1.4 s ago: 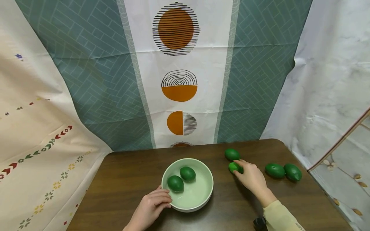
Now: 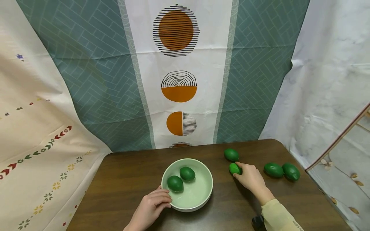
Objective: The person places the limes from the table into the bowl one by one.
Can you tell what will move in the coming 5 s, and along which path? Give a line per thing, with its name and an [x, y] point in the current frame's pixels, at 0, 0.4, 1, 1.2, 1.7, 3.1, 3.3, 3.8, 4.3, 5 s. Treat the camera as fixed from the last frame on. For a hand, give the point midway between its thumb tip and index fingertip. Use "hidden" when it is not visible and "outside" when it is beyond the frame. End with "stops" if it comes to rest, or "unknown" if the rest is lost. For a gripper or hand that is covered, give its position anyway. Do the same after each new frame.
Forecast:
small bright green lime: [235, 169] [235, 169] [235, 169] [235, 169] [231, 170] [201, 172] [200, 173] [197, 175] [197, 182] [197, 187]
right hand: [234, 169] [233, 169] [233, 169] [233, 169] [230, 169] [197, 173] [197, 174] [197, 181] [198, 187] [198, 188]

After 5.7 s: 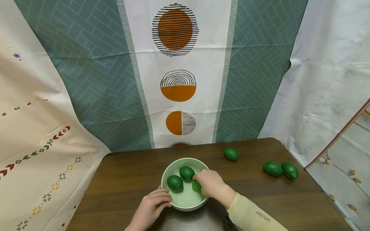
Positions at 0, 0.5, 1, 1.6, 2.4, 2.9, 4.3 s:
right hand: [199, 185] [199, 184] [197, 183] [195, 181] [196, 179] [196, 177] [215, 152]

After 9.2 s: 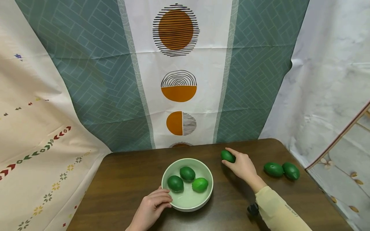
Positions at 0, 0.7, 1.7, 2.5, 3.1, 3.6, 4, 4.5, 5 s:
dark green lime: [228, 157] [227, 158] [226, 161] [221, 164] [213, 170] [207, 174] [204, 179] [200, 182] [198, 184]
right hand: [223, 154] [222, 156] [219, 159] [213, 162] [207, 169] [201, 175] [198, 180] [194, 183] [193, 185]

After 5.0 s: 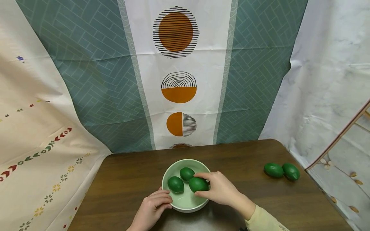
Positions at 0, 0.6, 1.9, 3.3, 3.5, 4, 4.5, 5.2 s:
dark green lime: [198, 185] [195, 189] [188, 195] [185, 200] stops
right hand: [193, 186] [189, 189] [183, 197] [181, 202] [181, 202] [180, 201] [180, 199] [185, 188]

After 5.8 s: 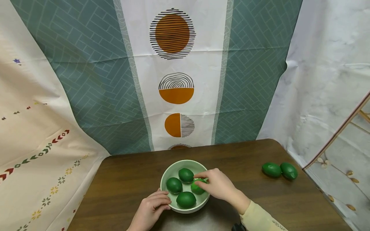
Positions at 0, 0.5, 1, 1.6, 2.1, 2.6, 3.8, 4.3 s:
right hand: [193, 180] [204, 174] [213, 173] [226, 171] [237, 170] [250, 164] [264, 165] [266, 168]

